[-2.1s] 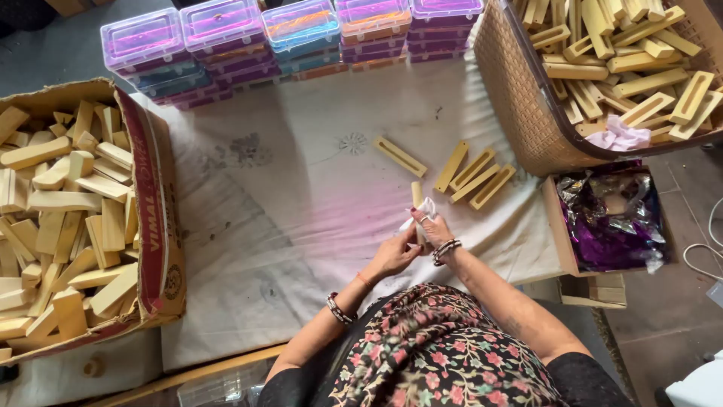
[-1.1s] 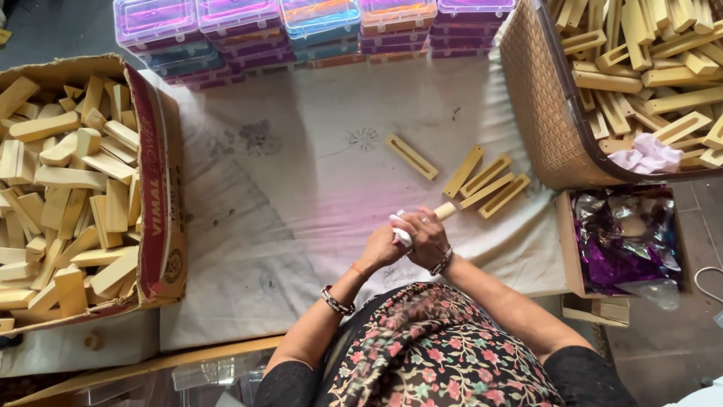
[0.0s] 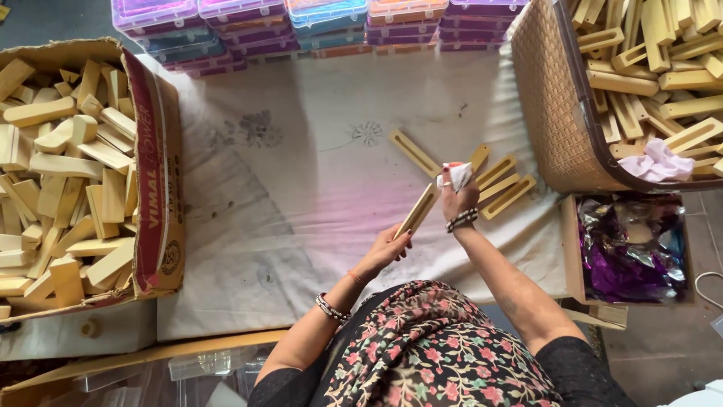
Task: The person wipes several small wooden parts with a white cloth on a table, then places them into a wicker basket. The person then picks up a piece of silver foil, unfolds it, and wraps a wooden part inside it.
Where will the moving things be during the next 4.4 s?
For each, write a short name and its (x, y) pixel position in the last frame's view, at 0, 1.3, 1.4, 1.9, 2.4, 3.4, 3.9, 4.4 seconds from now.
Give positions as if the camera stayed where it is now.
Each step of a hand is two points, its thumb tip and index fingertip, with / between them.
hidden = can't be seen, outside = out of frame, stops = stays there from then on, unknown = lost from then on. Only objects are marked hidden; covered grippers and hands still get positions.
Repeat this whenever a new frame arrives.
white wiping cloth: (456, 175) (428, 217) (438, 212) (425, 218) (429, 205) (476, 184) (414, 221) (456, 190)
slotted wooden part: (417, 213) (358, 203) stops
slotted wooden part: (415, 154) (404, 222) (411, 222) (440, 213) (432, 194) (421, 202) (401, 216) (396, 208)
left hand: (409, 235)/(413, 231) (391, 231)/(392, 197) (399, 233)/(400, 216) (425, 219)/(428, 228) (419, 219)/(414, 206) (402, 214)/(411, 207) (402, 221)/(402, 190) (390, 232)/(384, 225)
right hand: (446, 167)/(450, 169) (425, 230)/(419, 216) (433, 227)/(427, 216) (415, 219)/(415, 210) (427, 195)/(415, 200) (473, 170)/(466, 173) (406, 231)/(412, 219) (437, 200)/(447, 189)

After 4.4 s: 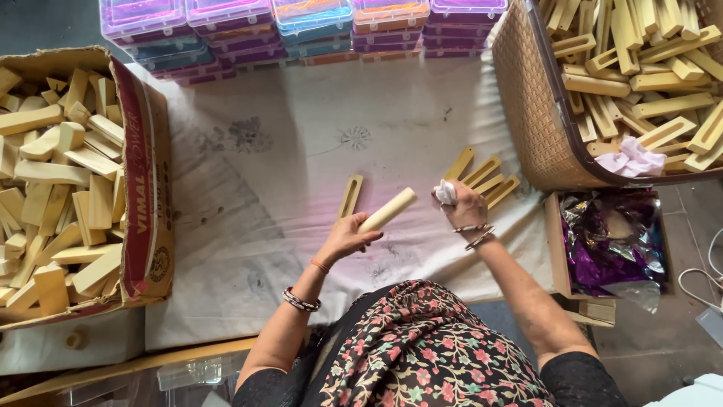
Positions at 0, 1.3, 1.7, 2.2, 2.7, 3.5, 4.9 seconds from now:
white wiping cloth: (445, 193) (441, 184) (431, 201) (425, 221) (449, 193) (415, 238) (462, 170)
slotted wooden part: (386, 211) (385, 208) (373, 201) (393, 215) (410, 202) (393, 247) (425, 211)
left hand: (381, 236)/(375, 229) (380, 228)/(378, 229) (369, 218)/(367, 216) (380, 219)/(386, 228) (394, 218)/(399, 217) (396, 260)/(389, 255) (407, 227)/(408, 219)
right hand: (427, 203)/(437, 192) (441, 190)/(448, 172) (433, 205)/(430, 195) (418, 217)/(418, 213) (455, 178)/(445, 185) (409, 261)/(409, 243) (457, 162)/(459, 164)

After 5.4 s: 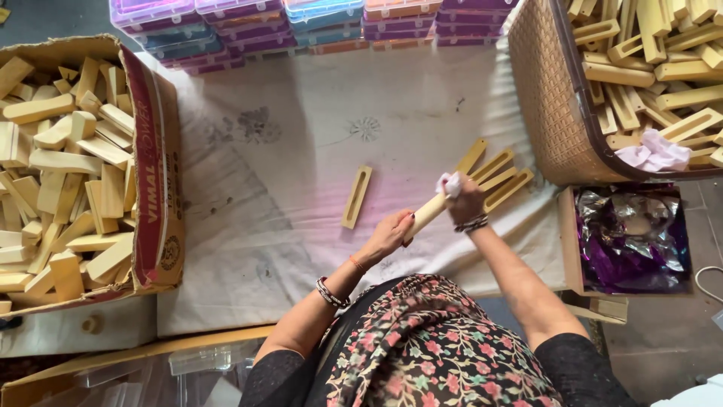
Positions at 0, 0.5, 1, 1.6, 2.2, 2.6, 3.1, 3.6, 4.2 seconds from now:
white wiping cloth: (450, 184) (432, 231) (432, 198) (435, 200) (428, 222) (420, 212) (460, 182) (421, 212) (439, 192)
slotted wooden part: (357, 197) (359, 189) (397, 192) (422, 187) (408, 226) (428, 198) (431, 209) (409, 207) (406, 201)
slotted wooden part: (427, 213) (392, 199) stops
left hand: (411, 217)/(418, 221) (371, 209)/(362, 193) (381, 200)/(386, 198) (415, 214)/(410, 193) (405, 233)/(397, 224) (409, 213)/(417, 213) (416, 221)/(420, 229) (399, 216)/(403, 187) (399, 210)/(403, 214)
right hand: (444, 180)/(449, 182) (419, 249)/(420, 220) (429, 196)/(429, 189) (436, 188)/(430, 189) (433, 235)/(423, 223) (408, 210)/(428, 191) (444, 180)/(446, 181) (412, 222)/(419, 224) (426, 190)/(437, 178)

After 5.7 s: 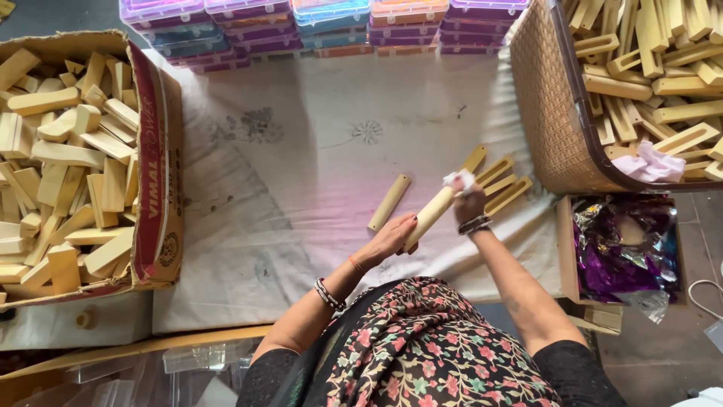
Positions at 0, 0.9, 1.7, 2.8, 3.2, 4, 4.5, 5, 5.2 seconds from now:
white wiping cloth: (459, 181) (435, 215) (441, 202) (440, 206) (453, 192) (445, 203) (419, 228) (449, 193) (406, 222)
slotted wooden part: (428, 217) (404, 225) (397, 206) (359, 188) stops
slotted wooden part: (389, 202) (389, 202) (389, 202) (404, 203) (429, 220) (432, 199) (407, 226) (415, 205) (436, 202)
left hand: (414, 219)/(420, 230) (395, 232)/(387, 223) (388, 231)/(384, 217) (401, 217)/(399, 217) (417, 220)/(425, 221) (418, 215)/(425, 209) (411, 234)/(407, 219) (407, 213)/(404, 222) (415, 230)/(412, 228)
right hand: (448, 183)/(445, 184) (420, 235)/(431, 223) (439, 196)/(447, 195) (434, 210)/(434, 199) (446, 186)/(454, 181) (461, 183)/(433, 188) (411, 245)/(411, 233) (442, 187)/(453, 182) (396, 227)/(399, 209)

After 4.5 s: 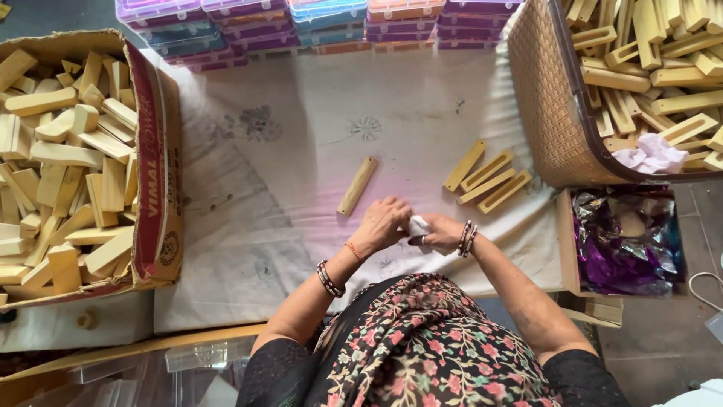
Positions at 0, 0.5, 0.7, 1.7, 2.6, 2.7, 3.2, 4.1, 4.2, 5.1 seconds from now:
white wiping cloth: (418, 226) (448, 191) (405, 220) (413, 231) (441, 223) (443, 222) (405, 219) (412, 226) (411, 232) (444, 184)
slotted wooden part: (357, 185) (357, 185) (357, 185) (357, 185) (361, 183) (362, 185) (428, 201) (402, 228) (401, 232) (423, 213)
slotted wooden part: (406, 224) (414, 203) (435, 200) (401, 232) (373, 196) stops
left hand: (410, 232)/(406, 218) (406, 211)/(403, 220) (414, 228)/(411, 226) (405, 242)/(407, 223) (357, 202)/(349, 191) (352, 202)/(347, 189) (408, 214)/(417, 208) (402, 223)/(411, 193) (411, 247)/(411, 214) (408, 212)/(407, 225)
right hand: (411, 243)/(411, 232) (441, 185)/(452, 180) (395, 226)/(398, 207) (413, 247)/(406, 240) (443, 230)/(445, 216) (442, 230)/(445, 215) (387, 227)/(396, 205) (409, 238)/(413, 231) (415, 245)/(415, 234) (442, 185)/(448, 183)

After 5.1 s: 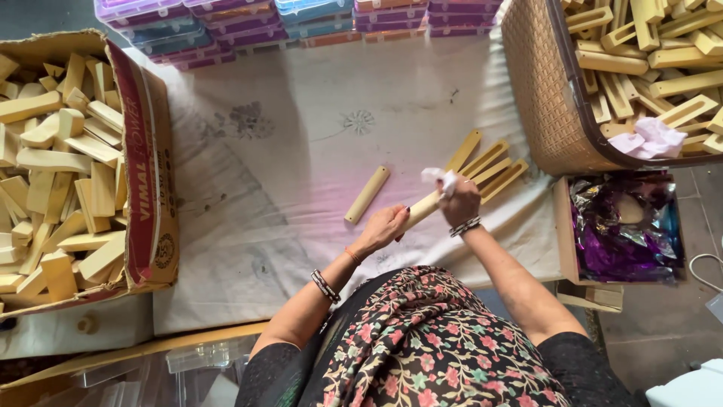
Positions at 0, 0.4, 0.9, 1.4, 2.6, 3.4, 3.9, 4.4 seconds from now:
white wiping cloth: (441, 180) (417, 200) (412, 208) (443, 173) (453, 205) (451, 182) (481, 163) (436, 179)
slotted wooden part: (419, 210) (403, 197) (393, 217) (349, 173) (354, 178) stops
slotted wooden part: (461, 154) (461, 154) (461, 154) (465, 153) (417, 216) (418, 187) (425, 200) (427, 200)
left hand: (405, 210)/(404, 223) (412, 222)/(404, 224) (392, 236)/(390, 213) (355, 192)/(339, 176) (404, 229)/(393, 213) (415, 215)/(409, 196) (422, 225)/(415, 205) (409, 202)/(418, 208)
right hand: (438, 180)/(444, 178) (403, 205)/(404, 207) (416, 228)/(413, 215) (448, 187)/(452, 159) (441, 214)/(454, 200) (456, 174)/(442, 182) (471, 158)/(471, 161) (433, 180)/(437, 176)

